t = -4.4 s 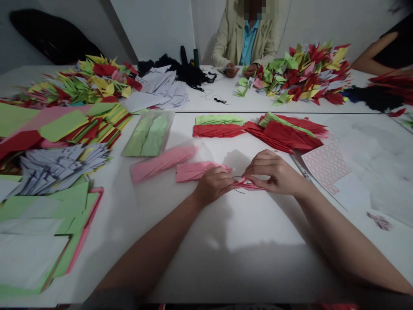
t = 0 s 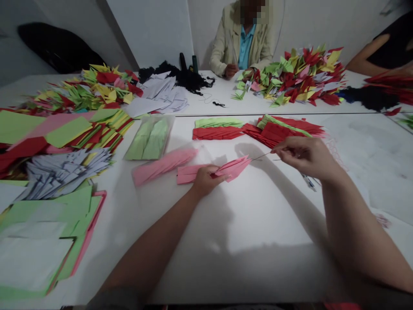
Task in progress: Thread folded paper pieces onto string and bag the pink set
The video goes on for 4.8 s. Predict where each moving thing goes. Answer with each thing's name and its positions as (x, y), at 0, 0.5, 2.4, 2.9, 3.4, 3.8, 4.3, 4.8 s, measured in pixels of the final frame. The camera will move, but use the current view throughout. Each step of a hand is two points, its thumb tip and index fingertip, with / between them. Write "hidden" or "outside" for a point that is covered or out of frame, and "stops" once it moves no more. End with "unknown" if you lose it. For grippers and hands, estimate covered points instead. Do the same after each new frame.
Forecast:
small bunch of pink folded papers: (232, 169) (232, 169) (231, 179) (231, 180) (230, 178) (231, 180) (230, 179) (230, 172)
needle with black thread: (262, 156) (279, 147) hidden hidden (247, 184) (248, 185) (250, 182) (246, 171)
left hand: (231, 176)/(213, 181) (230, 176)/(214, 180) (227, 178)/(230, 175) stops
right hand: (280, 154)/(275, 155) (333, 131)/(328, 128) unknown

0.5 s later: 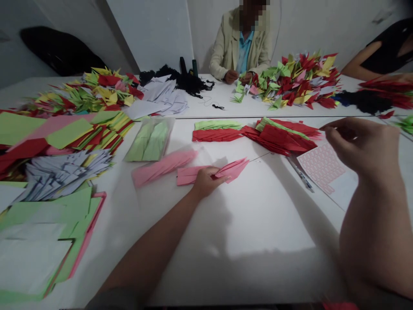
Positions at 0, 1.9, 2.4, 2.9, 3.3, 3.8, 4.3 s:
small bunch of pink folded papers: (231, 171) (231, 180) (231, 181) (230, 179) (231, 181) (230, 180) (229, 173)
needle with black thread: (277, 149) hidden hidden (246, 185) (248, 186) (249, 181) (245, 171)
left hand: (230, 177)/(214, 181) (226, 179)/(229, 176) stops

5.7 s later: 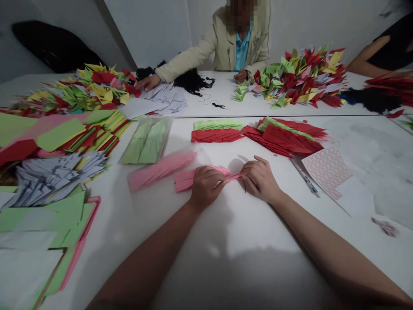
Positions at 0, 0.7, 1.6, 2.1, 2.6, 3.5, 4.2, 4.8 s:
long nested strip of pink folded papers: (187, 180) (189, 179) (190, 179) (206, 171) (215, 165) (224, 173) stops
small bunch of pink folded papers: (232, 177) (229, 169) (231, 171) (242, 161) (247, 142) (246, 146) stops
needle with black thread: (244, 183) (247, 191) (256, 189) (263, 186) (273, 181) (258, 170) (257, 171) (260, 173)
left hand: (228, 180)/(226, 182) (213, 168)/(218, 165) (213, 168)/(218, 166) (218, 176)/(212, 162) (220, 169)/(217, 168) (220, 174)/(222, 168) stops
right hand: (246, 178)/(241, 176) (245, 174)/(242, 176) (243, 185)/(240, 164) (240, 166)/(249, 177) (251, 144)/(258, 151) (249, 147)/(254, 153) stops

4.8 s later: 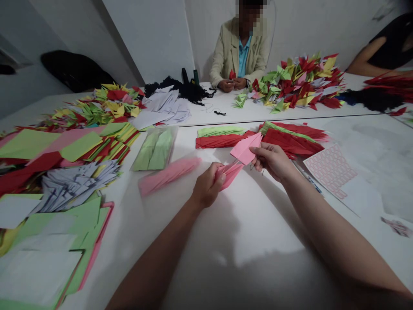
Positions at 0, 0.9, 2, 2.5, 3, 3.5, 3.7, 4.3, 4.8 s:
long nested strip of pink folded papers: (228, 174) (216, 172) (218, 175) (226, 171) (225, 181) (224, 181) (224, 181) (230, 179) (230, 186)
small bunch of pink folded papers: (246, 149) (247, 152) (238, 164) (242, 162) hidden hidden hidden hidden hidden
needle with black thread: (256, 170) hidden (245, 180) (251, 171) (246, 183) (259, 194) (260, 178) (264, 168) (262, 162)
left hand: (224, 174)/(225, 170) (225, 176)/(215, 162) (232, 183)/(219, 164) (231, 184)/(218, 168) (236, 189)/(227, 168) (238, 191)/(230, 172) (235, 189)/(230, 171) (238, 190)/(231, 172) (232, 179)/(224, 184)
right hand: (249, 149)/(253, 155) (247, 158)/(250, 168) (239, 171)/(243, 175) (255, 152)/(258, 160) (247, 166)/(249, 172) (249, 183)/(251, 191) (262, 175)/(260, 180) (274, 169)/(269, 170) (274, 159)/(266, 163)

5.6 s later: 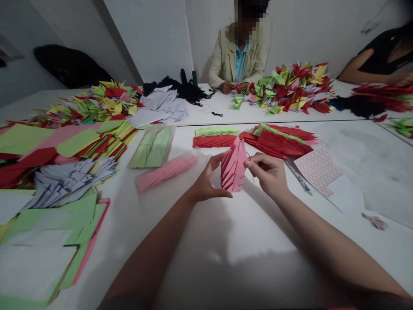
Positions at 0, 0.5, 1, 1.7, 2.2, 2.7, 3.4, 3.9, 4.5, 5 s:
long nested strip of pink folded papers: (234, 166) (229, 185) (216, 194) (208, 170) (207, 170) (212, 157) (204, 154) (220, 151) (235, 161) (240, 164)
needle with black thread: (249, 160) (238, 163) (244, 161) (229, 192) (226, 195) (228, 188) (224, 186) hidden hidden hidden
left hand: (234, 195)/(228, 158) (232, 189)/(241, 181) (219, 178)/(236, 183) (197, 151)/(206, 150) (195, 152)/(201, 147) (199, 154)/(215, 147) (218, 161)/(208, 150) (229, 167)/(218, 149) (225, 166)/(231, 157) (234, 194)/(235, 161)
right hand: (246, 164)/(245, 167) (237, 169)/(239, 173) (253, 155)/(252, 160) (232, 195)/(235, 204) (230, 197)/(234, 207) (226, 186)/(225, 193) (227, 192)/(225, 194) (231, 193)/(223, 191) (235, 180)/(232, 180) (238, 177)/(237, 176)

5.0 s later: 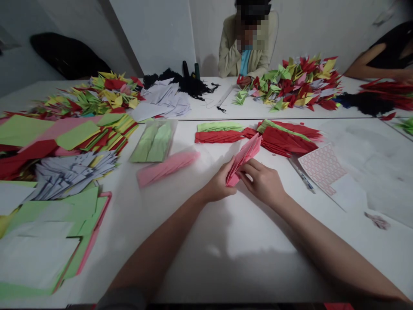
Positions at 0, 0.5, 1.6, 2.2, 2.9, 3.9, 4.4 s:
long nested strip of pink folded papers: (243, 159) (249, 162) (240, 178) (239, 179) (239, 179) (243, 177) (243, 181)
left hand: (236, 190)/(237, 156) (230, 189)/(246, 170) (234, 187)/(236, 168) (235, 190)/(233, 164) (235, 191)/(237, 170) (237, 187)/(237, 168) (235, 187)/(243, 177)
right hand: (241, 173)/(239, 172) (266, 153)/(265, 139) (249, 190)/(244, 167) (249, 191)/(241, 169) (247, 192)/(241, 167) (260, 172)/(257, 159) (248, 173)/(244, 174)

